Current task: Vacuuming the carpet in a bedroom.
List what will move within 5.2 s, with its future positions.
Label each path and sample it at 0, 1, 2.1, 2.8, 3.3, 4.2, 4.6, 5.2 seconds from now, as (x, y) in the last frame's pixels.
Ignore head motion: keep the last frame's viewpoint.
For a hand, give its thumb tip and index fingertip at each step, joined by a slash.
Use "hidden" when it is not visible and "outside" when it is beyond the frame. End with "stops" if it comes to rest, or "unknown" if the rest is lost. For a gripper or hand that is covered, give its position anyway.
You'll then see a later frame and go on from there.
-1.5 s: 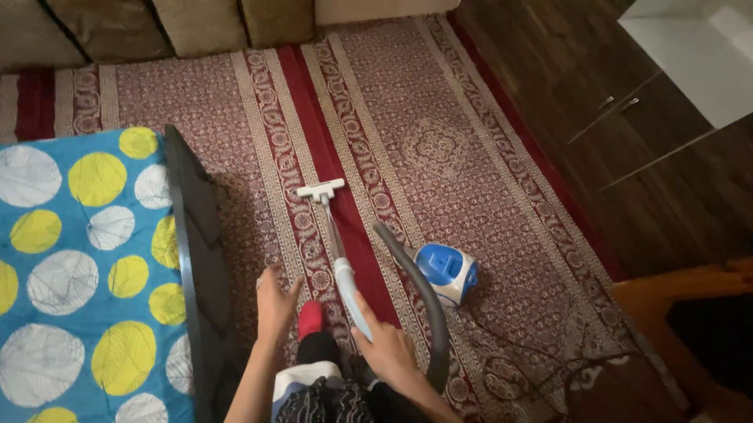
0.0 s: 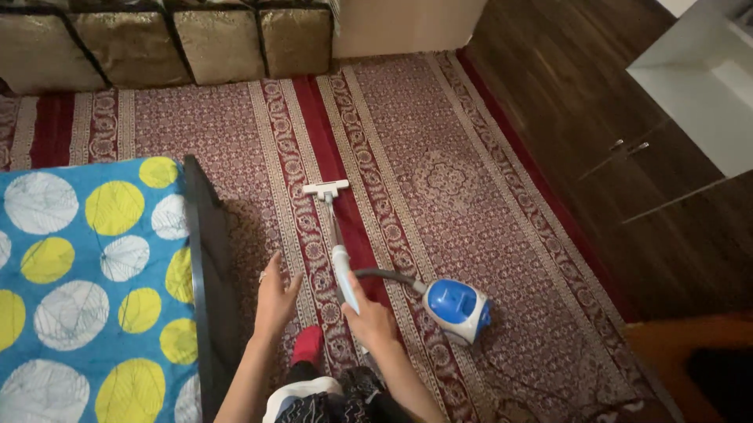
vacuum cleaner wand with white floor head: (339, 253) (323, 240) (321, 251) (326, 242) (303, 228) (365, 332) (345, 277) (340, 245)
left hand: (300, 273)/(279, 252) (298, 255)/(295, 236) (284, 267)/(269, 240) (294, 279)/(284, 253) (289, 276)/(287, 263) (367, 343)/(374, 360) (343, 284)/(354, 290) (336, 259)/(348, 260)
right hand: (344, 306)/(354, 270) (327, 291)/(338, 259) (323, 304)/(337, 268) (332, 291)/(342, 257) (308, 282)/(316, 249) outside/(385, 387) (370, 353)/(369, 307) (366, 323)/(377, 284)

